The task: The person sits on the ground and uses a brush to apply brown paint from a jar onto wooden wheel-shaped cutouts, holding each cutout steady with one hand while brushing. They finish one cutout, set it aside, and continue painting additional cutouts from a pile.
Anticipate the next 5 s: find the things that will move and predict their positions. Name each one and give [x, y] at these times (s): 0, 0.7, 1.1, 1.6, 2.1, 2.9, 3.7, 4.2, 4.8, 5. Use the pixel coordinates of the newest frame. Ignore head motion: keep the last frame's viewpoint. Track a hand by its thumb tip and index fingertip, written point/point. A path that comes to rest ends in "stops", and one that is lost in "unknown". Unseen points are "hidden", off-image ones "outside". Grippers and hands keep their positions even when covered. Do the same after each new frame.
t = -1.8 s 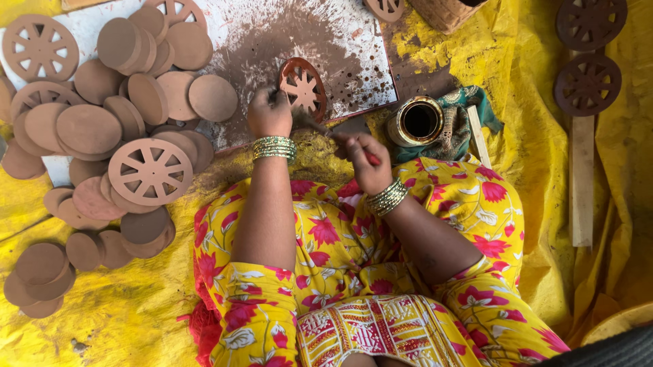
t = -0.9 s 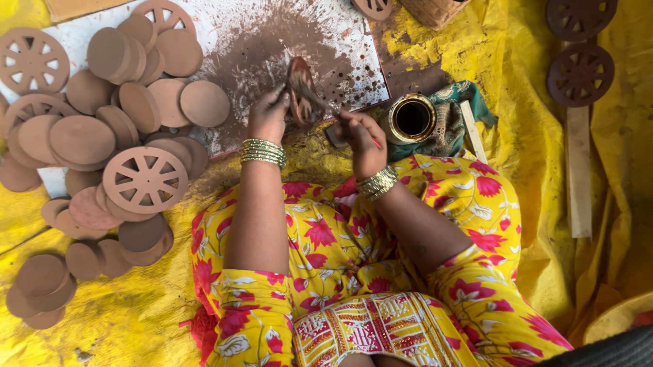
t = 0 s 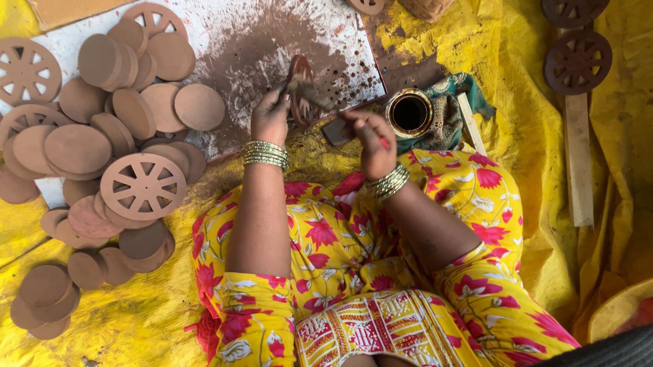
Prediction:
red-handled paintbrush: [337, 112] [344, 124] [334, 104] [337, 132] [330, 102] [338, 131] [334, 94] [325, 115] [327, 101] [332, 122]
left hand: [287, 95]/[289, 82] [266, 93]/[271, 83] [268, 91]/[270, 82] [270, 91]/[273, 81] [273, 94]/[278, 86] [267, 97]/[270, 88] [277, 92]/[279, 79] [276, 93]/[279, 79] [266, 94]/[269, 81] [264, 94]/[266, 80]
right hand: [361, 128]/[349, 121] [362, 129]/[349, 126] [342, 110]/[336, 104] [357, 124]/[343, 131] [361, 112]/[345, 109] [356, 129]/[343, 130] [344, 104]/[334, 98] [340, 124]/[330, 119] [340, 115]/[331, 108] [346, 124]/[333, 121]

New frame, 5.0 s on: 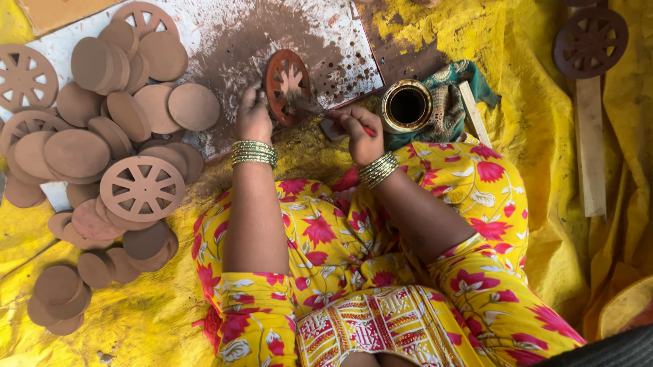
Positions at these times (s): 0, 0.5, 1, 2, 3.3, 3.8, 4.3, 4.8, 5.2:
spoked wooden wheel cutout: [288, 87] [287, 88] [286, 88] [268, 83] [273, 85] [273, 86] [280, 89] stops
red-handled paintbrush: [332, 115] [329, 120] [325, 95] [332, 93] [328, 101] [321, 118] [327, 105] stops
left hand: [263, 89]/[265, 74] [259, 90]/[264, 78] [256, 88]/[258, 79] [233, 87]/[236, 82] [252, 92]/[248, 91] [252, 92]/[248, 91] [261, 96]/[255, 91] stops
right hand: [347, 117]/[333, 115] [347, 118]/[333, 116] [328, 126]/[326, 105] [343, 119]/[334, 99] [336, 120]/[334, 100] [330, 129]/[323, 120] [338, 116]/[330, 105] [339, 121]/[330, 113] [343, 119]/[335, 109]

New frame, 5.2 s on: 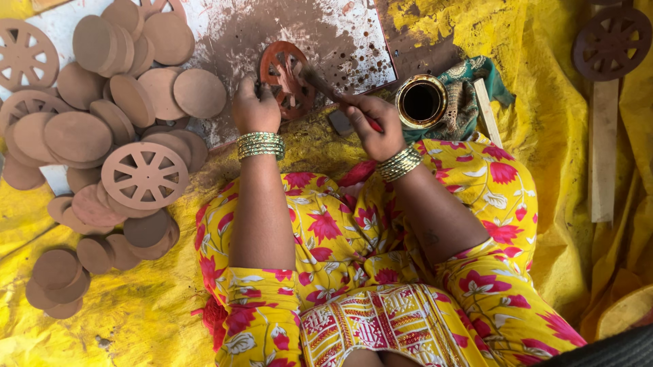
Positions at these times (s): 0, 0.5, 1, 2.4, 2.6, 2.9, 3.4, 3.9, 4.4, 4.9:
red-handled paintbrush: [338, 99] [327, 104] [331, 93] [329, 93] [330, 109] [344, 80] [343, 88] [334, 104] [330, 109] [330, 101]
right hand: [351, 113]/[344, 102] [335, 120]/[331, 106] [336, 106]/[332, 94] [335, 109]/[332, 90] [339, 115]/[329, 108] [354, 98]/[349, 80] [356, 98]/[347, 89] [349, 110]/[341, 102] [346, 116]/[336, 106] [340, 114]/[333, 102]

